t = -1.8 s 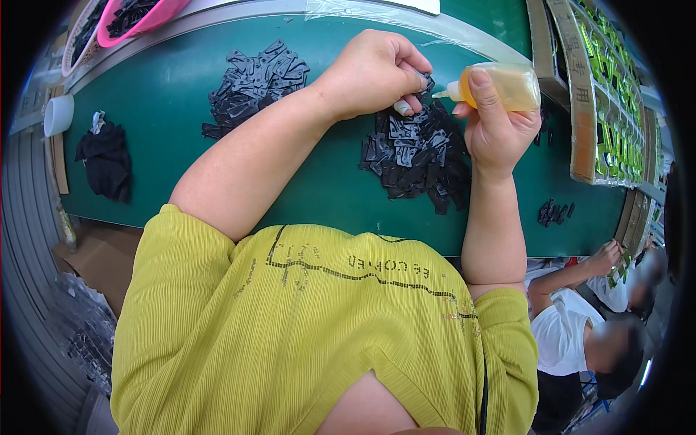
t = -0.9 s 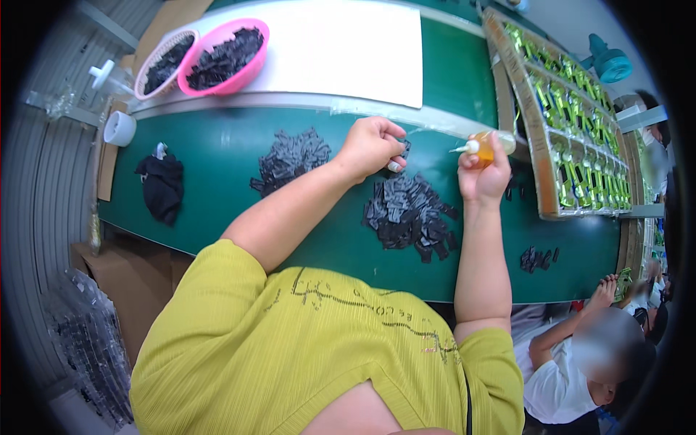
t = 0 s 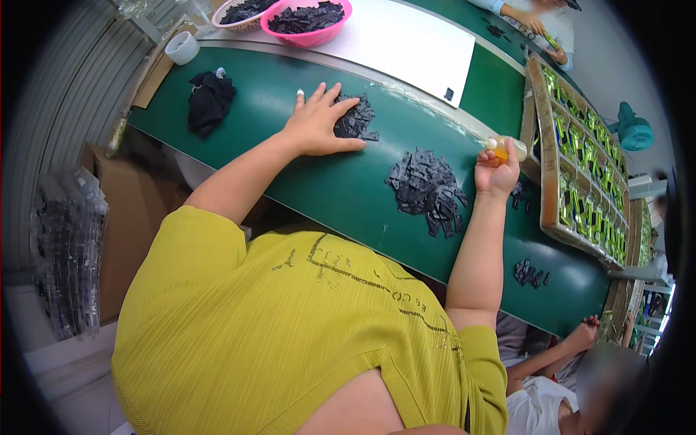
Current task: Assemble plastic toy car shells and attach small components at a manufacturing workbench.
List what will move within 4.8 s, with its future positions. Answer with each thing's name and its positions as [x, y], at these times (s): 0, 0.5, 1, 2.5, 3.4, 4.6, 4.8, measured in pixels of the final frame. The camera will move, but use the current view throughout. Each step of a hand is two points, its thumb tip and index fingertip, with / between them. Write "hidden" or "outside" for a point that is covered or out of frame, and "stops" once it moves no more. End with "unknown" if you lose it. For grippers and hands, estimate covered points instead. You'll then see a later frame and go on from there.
squeeze bottle of amber glue: [505, 151] [509, 157] [503, 154] [511, 151] [481, 115] [469, 111] [468, 111]
left hand: [359, 144]/[352, 101] [413, 214]/[426, 153] [372, 118]/[376, 95] [427, 129]/[418, 125] [424, 115]/[428, 112] [424, 119]/[428, 118] unknown
right hand: [510, 140]/[502, 136] [515, 147]/[508, 144] [511, 144]/[507, 142] [520, 144]/[511, 141] [476, 108]/[475, 106] [456, 104]/[465, 104] [455, 104]/[464, 104]

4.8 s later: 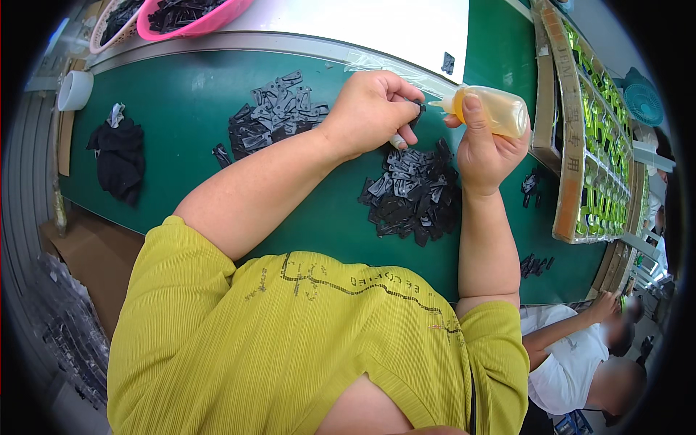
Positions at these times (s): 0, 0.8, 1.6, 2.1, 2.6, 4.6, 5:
squeeze bottle of amber glue: [488, 110] [488, 116] [497, 107] [522, 97] [522, 96] [487, 103] [514, 107]
small black plastic piece: [419, 110] [417, 112] [415, 108] [431, 64] [436, 58] stops
right hand: [469, 99]/[480, 95] [476, 107]/[479, 99] [478, 97]/[486, 89] [523, 85]/[519, 84] [524, 83]/[518, 82] [498, 96]/[482, 91] [512, 97]/[506, 92]

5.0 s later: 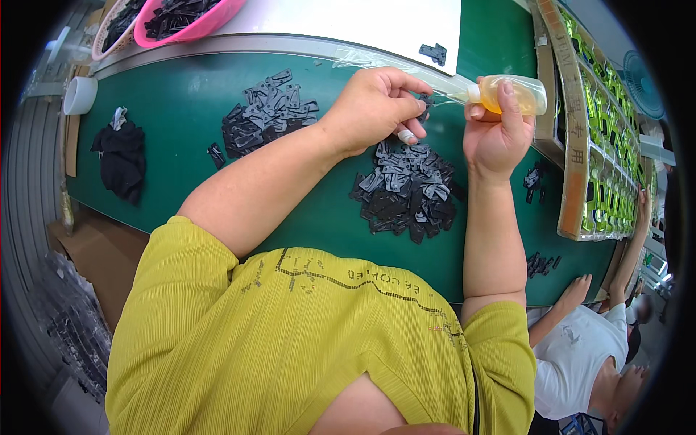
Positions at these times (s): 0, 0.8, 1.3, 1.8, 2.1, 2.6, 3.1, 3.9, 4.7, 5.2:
squeeze bottle of amber glue: [509, 95] [496, 100] [502, 104] [493, 104] [488, 103] [512, 86] [516, 85] [506, 78] [494, 85] [485, 91]
small black plastic piece: [423, 109] [422, 109] [422, 109] [423, 109] [422, 109] [414, 79] [418, 39] stops
right hand: [507, 84]/[500, 80] [481, 89]/[486, 85] [493, 94]/[494, 92] [473, 98]/[482, 90] [469, 98]/[480, 86] [508, 74]/[509, 74] [513, 72]/[513, 72] [506, 66]/[503, 67] [489, 75]/[486, 74] [465, 80]/[477, 75]

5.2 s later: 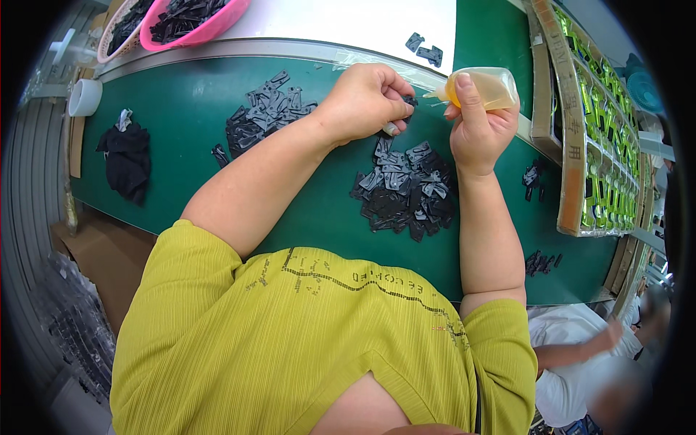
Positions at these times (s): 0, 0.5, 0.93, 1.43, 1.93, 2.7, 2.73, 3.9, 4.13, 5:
squeeze bottle of amber glue: [480, 89] [475, 88] [491, 92] [472, 94] [464, 92] [502, 81] [502, 82] [503, 77] [496, 86] [485, 93]
small black plastic piece: [407, 102] [410, 103] [409, 106] [408, 105] [408, 105] [418, 42] [419, 43] [424, 44] stops
small black plastic piece: hidden hidden hidden hidden hidden hidden hidden [412, 93] [401, 107] [405, 99]
right hand: [460, 79]/[472, 75] [456, 77]/[470, 75] [475, 81]/[481, 77] [454, 87]/[463, 79] [446, 86]/[459, 75] [497, 71]/[498, 72] [499, 70]/[499, 71] [500, 66]/[499, 66] [495, 73]/[493, 76] [471, 81]/[473, 80]

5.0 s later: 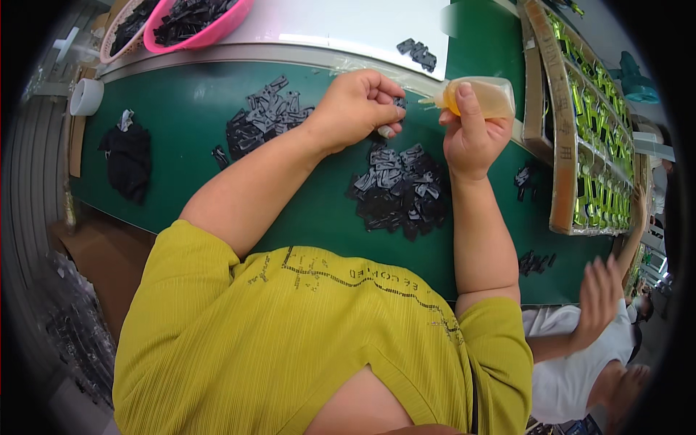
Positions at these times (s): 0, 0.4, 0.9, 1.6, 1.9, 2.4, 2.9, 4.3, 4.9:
squeeze bottle of amber glue: [476, 98] [472, 96] [467, 95] [469, 101] [465, 102] [493, 91] [494, 85] [493, 86] [492, 94]
small black plastic piece: [399, 104] hidden hidden [400, 108] [400, 108] [399, 102] [406, 37] [422, 42] [422, 42]
right hand: [463, 86]/[465, 85] [454, 87]/[460, 84] [448, 86]/[456, 82] [452, 94]/[457, 86] [448, 95]/[453, 88] [485, 81]/[487, 78] [493, 74]/[491, 75] [492, 77]/[490, 78] [490, 83]/[485, 83]

